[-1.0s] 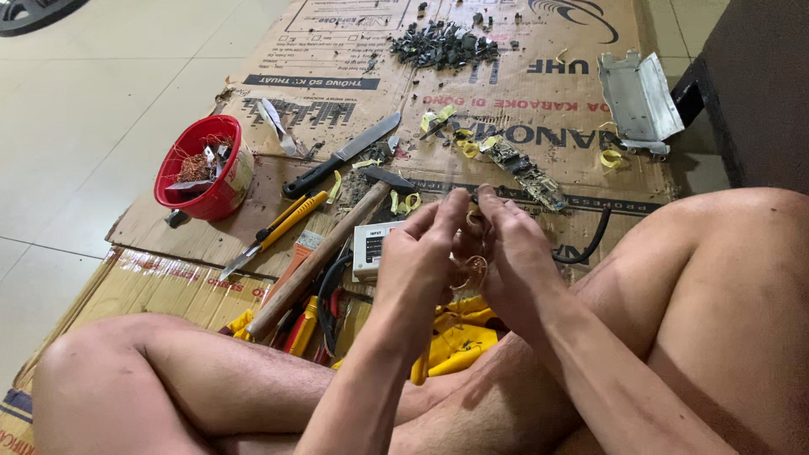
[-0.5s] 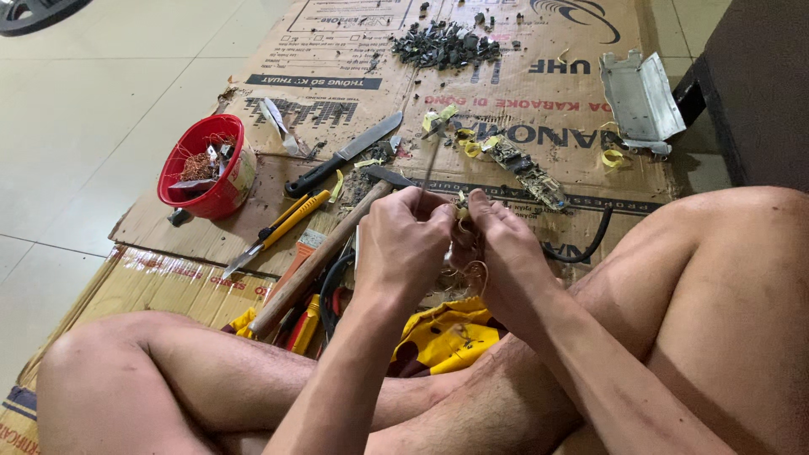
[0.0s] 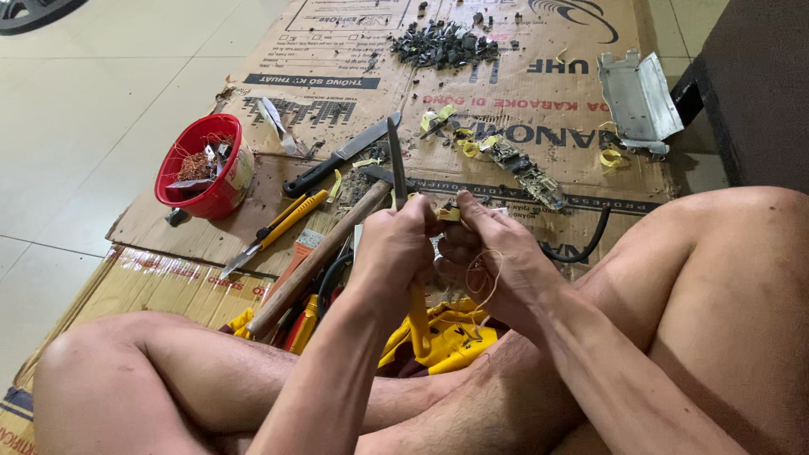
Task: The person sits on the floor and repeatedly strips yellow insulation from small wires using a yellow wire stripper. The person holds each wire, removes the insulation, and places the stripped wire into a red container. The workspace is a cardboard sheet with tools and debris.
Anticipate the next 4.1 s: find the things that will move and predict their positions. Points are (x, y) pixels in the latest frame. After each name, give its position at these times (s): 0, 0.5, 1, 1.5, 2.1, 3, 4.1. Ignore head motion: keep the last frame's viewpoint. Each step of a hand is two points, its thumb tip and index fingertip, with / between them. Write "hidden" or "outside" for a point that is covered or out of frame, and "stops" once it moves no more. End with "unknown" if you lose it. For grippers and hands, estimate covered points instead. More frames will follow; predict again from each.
yellow-handled knife: (408, 240) (405, 243) (408, 246) (381, 255) (389, 238) (397, 254) (417, 273)
small transformer coil with copper wire: (449, 217) (436, 219) (441, 222) (429, 222) (433, 218) (433, 231) (416, 220)
strip of yellow insulation tape: hidden hidden hidden (425, 212) (433, 213) (432, 227) (440, 232)
left hand: (441, 210)/(443, 229) (438, 210)/(442, 236) (431, 213)/(430, 222) (420, 216)/(409, 215) (454, 218)/(442, 218) (447, 233)/(438, 230) (397, 208)/(413, 208)
right hand: (458, 189)/(446, 212) (445, 195)/(440, 227) (445, 204)/(434, 220) (440, 222)/(426, 211) (444, 229)/(433, 225) (446, 225)/(435, 241) (457, 235)/(453, 245)

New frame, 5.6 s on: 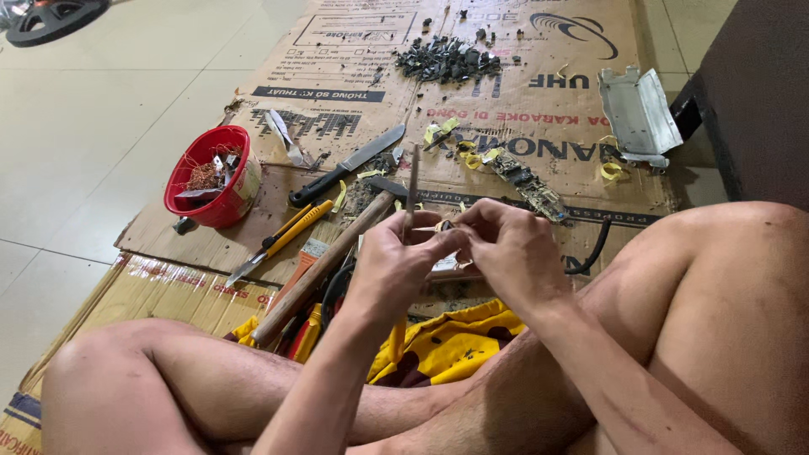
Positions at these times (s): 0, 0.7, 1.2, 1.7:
yellow-handled knife: (406, 253) (394, 250) (392, 267) (380, 268)
small transformer coil with copper wire: (446, 227) (435, 234) (419, 222) (411, 239)
strip of yellow insulation tape: (458, 229) (456, 244) (484, 226) (525, 206)
left hand: (480, 233)/(450, 224) (448, 230)/(423, 235) (416, 210)/(422, 234) (409, 232)/(412, 241)
right hand: (456, 235)/(447, 231) (450, 225)/(448, 230) (481, 207)/(487, 208) (528, 190)/(537, 194)

